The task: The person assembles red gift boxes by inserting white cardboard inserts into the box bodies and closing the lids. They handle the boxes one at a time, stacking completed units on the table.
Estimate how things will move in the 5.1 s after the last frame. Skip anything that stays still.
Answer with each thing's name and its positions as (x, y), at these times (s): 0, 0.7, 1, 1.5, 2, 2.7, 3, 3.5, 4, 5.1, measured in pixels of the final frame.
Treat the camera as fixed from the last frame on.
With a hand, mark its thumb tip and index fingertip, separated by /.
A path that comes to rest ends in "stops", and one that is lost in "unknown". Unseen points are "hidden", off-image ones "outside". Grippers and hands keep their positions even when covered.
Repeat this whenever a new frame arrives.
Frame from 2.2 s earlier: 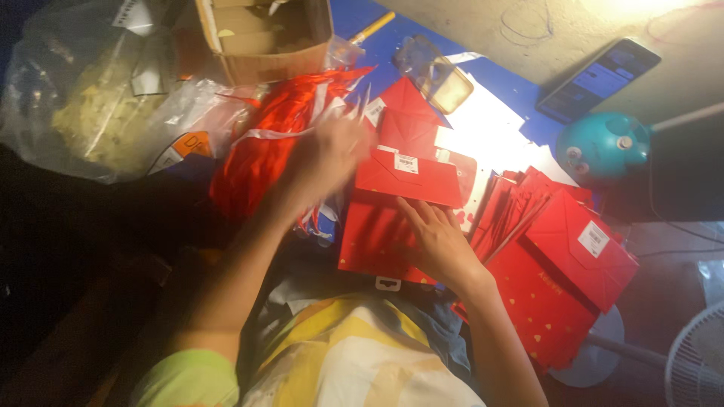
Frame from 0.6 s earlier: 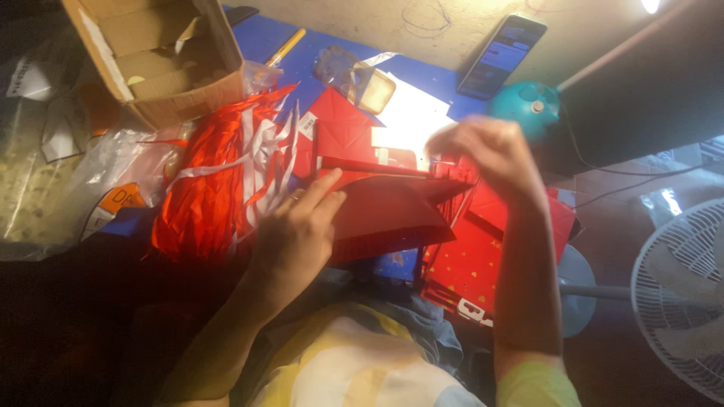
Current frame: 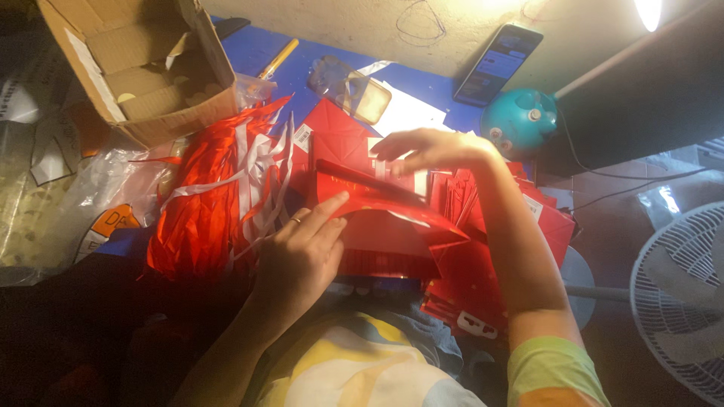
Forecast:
red gift bag with gold hearts: (382, 217) (381, 239) (380, 236) (371, 252) (368, 250) (364, 239) (374, 238) (357, 211) (354, 216) (356, 242)
white cardboard insert: hidden hidden hidden (443, 151) (422, 109) (399, 159) (399, 159) (399, 159) (399, 159) (495, 114)
left hand: (332, 236)/(339, 223) (340, 290)/(338, 285) (338, 283)/(339, 279) (321, 271)/(333, 267) (314, 242)/(325, 235) (312, 216)/(310, 204) (298, 247)/(323, 235) (328, 192)/(327, 189) (307, 210)/(310, 208) (305, 191)/(306, 185)
right hand: (395, 171)/(380, 151) (382, 182)/(394, 192) (407, 139)/(414, 141) (433, 143)/(444, 117) (437, 89)/(448, 82) (387, 196)/(380, 186) (397, 193)/(404, 200) (420, 225)/(412, 215) (341, 256)/(348, 244) (483, 187)/(503, 159)

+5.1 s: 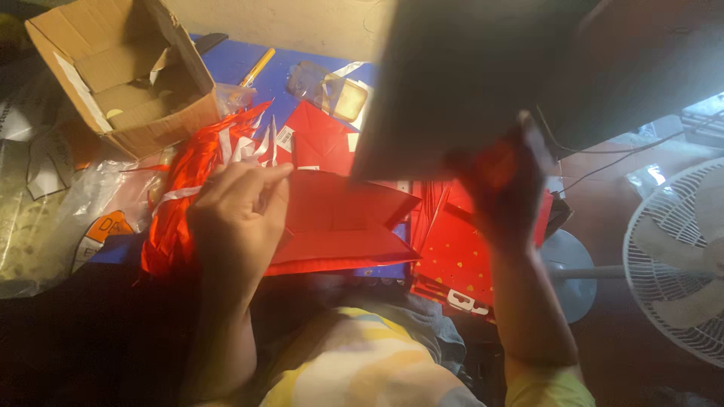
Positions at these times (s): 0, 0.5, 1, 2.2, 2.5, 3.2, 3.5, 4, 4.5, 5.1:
red gift bag with gold hearts: (337, 220) (353, 219) (386, 220) (329, 213) (342, 213) (349, 213) (350, 200) (353, 194) (361, 197) (350, 217)
white cardboard insert: (458, 90) (367, 217) (373, 222) (338, 216) (340, 214) hidden hidden hidden hidden hidden
left hand: (285, 177)/(284, 169) (317, 193)/(317, 184) (340, 197)/(342, 187) (291, 191)/(291, 181) (300, 194)/(296, 183) (289, 305)/(285, 194) (269, 248)/(306, 206) (292, 204)/(313, 180) (297, 205)/(316, 182) (295, 207)/(281, 172)
right hand: (452, 157)/(468, 129) (423, 199)/(418, 198) (385, 213)/(381, 207) (433, 255)/(420, 200) (424, 309)/(447, 198) (394, 244)/(387, 215) (393, 259)/(384, 226) (401, 212)/(383, 173) (418, 215)/(392, 178) (388, 199)/(397, 152)

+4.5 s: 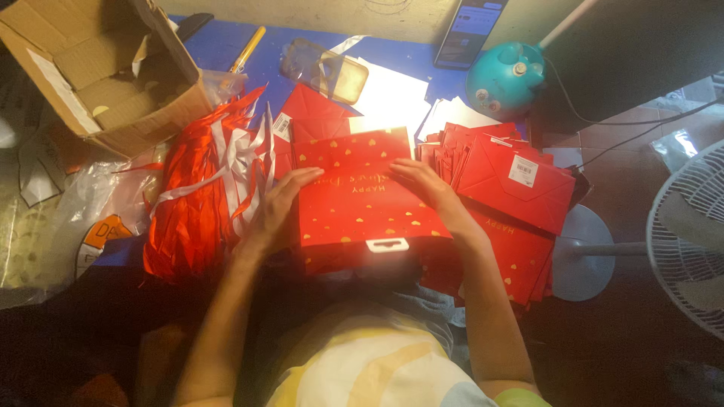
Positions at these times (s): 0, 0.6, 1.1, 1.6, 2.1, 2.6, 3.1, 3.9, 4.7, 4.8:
red gift bag with gold hearts: (364, 194) (361, 215) (568, 220) (550, 228) (533, 220) (507, 223) stops
red and white gift bag with suitcase picture: (352, 156) (352, 156) (352, 156) (352, 156) (352, 156) (353, 169) (347, 160) (319, 157) (319, 171) (319, 171)
left hand: (300, 197)/(319, 174) (298, 200)/(281, 164) (397, 207)/(409, 194) (467, 247)/(481, 212) (461, 243)/(472, 208) (398, 212)/(398, 174) (377, 201)/(378, 199) (371, 217)/(352, 172) (344, 225)/(347, 198) (343, 215)/(342, 202)
right hand: (426, 206)/(398, 166) (395, 189)/(403, 137) (543, 230)/(527, 208) (513, 238)/(540, 221) (467, 228)/(502, 200) (471, 219)/(491, 191) (428, 221)/(435, 195) (390, 236)/(389, 214) (359, 241)/(350, 228) (358, 235)/(348, 223)

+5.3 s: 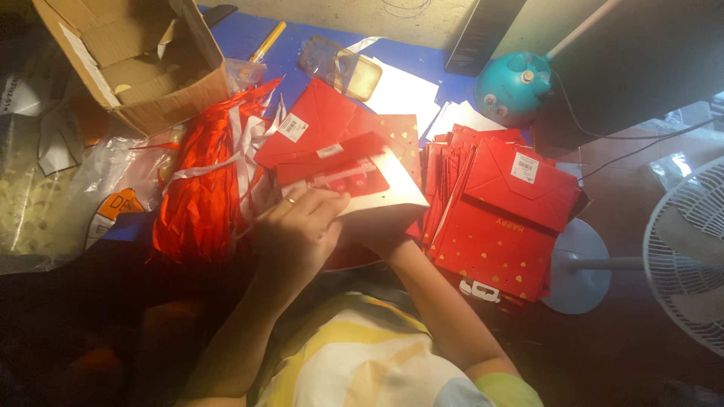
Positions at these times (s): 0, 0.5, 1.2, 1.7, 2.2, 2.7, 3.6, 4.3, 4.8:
red and white gift bag with suitcase picture: (345, 190) (338, 178) (349, 198) (345, 199) (344, 183) (353, 195) (384, 183) (374, 177) (368, 178)
white cardboard insert: (403, 93) (403, 93) (403, 93) (401, 86) (426, 12) (345, 198) hidden hidden hidden
left hand: (334, 218)/(343, 199) (309, 178)/(320, 160) (325, 200)/(334, 185) (318, 196)/(328, 178) (315, 188)/(328, 165) (297, 225)/(303, 139) (351, 225)/(392, 150) (333, 217)/(370, 143) (306, 186)/(335, 138)
right hand: (347, 218)/(343, 212) (340, 243)/(331, 237) (419, 106)/(427, 95) (428, 94)/(430, 87) (491, 82)/(496, 88) (423, 172)/(421, 172) (375, 171)/(368, 148) (345, 192)/(330, 162) (332, 217)/(305, 179)

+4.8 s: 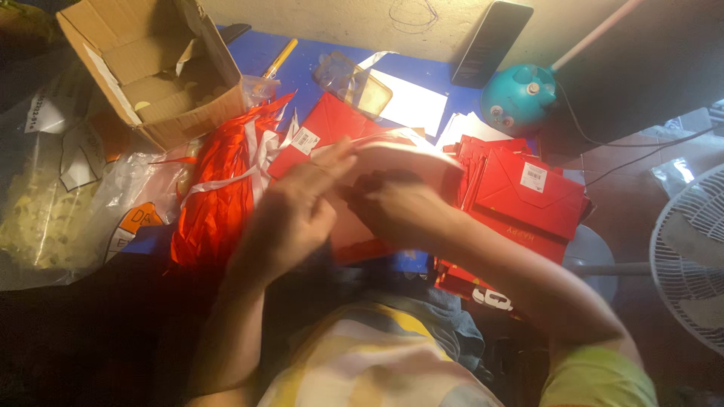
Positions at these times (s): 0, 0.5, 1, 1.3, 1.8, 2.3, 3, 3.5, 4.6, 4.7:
red and white gift bag with suitcase picture: (385, 190) (407, 165) (422, 181) (401, 205) (412, 194) (435, 225) (572, 227) (561, 226) (536, 228) (544, 226)
left hand: (323, 198)/(352, 151) (336, 208)/(322, 145) (305, 233)/(331, 172) (314, 208)/(340, 198) (303, 215)/(308, 188) (245, 192)/(286, 171) (475, 211)/(476, 169) (478, 228)/(487, 192) (454, 237)/(465, 205) (444, 230)/(441, 189)
right hand: (347, 228)/(320, 191) (438, 267)/(487, 158) (420, 241)/(420, 187) (421, 228)/(411, 199) (404, 239)/(394, 217) (403, 239)/(399, 226) (576, 260)/(577, 245) (475, 243)/(500, 214) (463, 226)/(493, 197) (466, 227)/(502, 198)

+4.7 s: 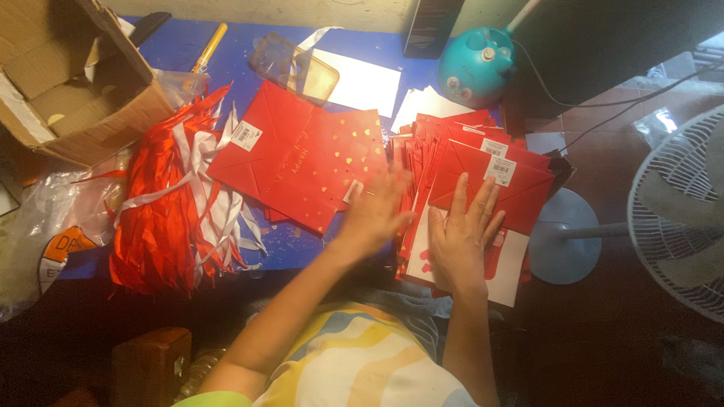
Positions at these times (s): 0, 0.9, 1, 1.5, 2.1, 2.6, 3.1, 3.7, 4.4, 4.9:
red and white gift bag with suitcase picture: (481, 220) (443, 241) stops
red gift bag with gold hearts: (292, 156) (289, 171) (273, 175) (262, 178) (202, 202) (237, 226) (211, 175) (224, 208) (247, 219) (302, 207)
white cardboard insert: (355, 81) (355, 81) (355, 81) (355, 81) (355, 81) (355, 81) (354, 80) outside (332, 181) hidden
left hand: (413, 215)/(406, 173) (319, 229)/(323, 197) (322, 227)/(324, 197) (305, 212)/(312, 193) (245, 197)/(257, 159) (258, 188)/(250, 179) (250, 193)/(259, 178) (266, 187)/(283, 172) (245, 184)/(268, 139) (299, 205)/(325, 164)
right hand: (432, 210)/(467, 177) (335, 245)/(328, 230) (333, 249)/(324, 237) (338, 228)/(335, 226) (305, 226)/(301, 219) (394, 80)/(399, 78) (375, 103)/(385, 57) (423, 44)/(426, 43) (416, 174)/(408, 165) (346, 169)/(341, 166)

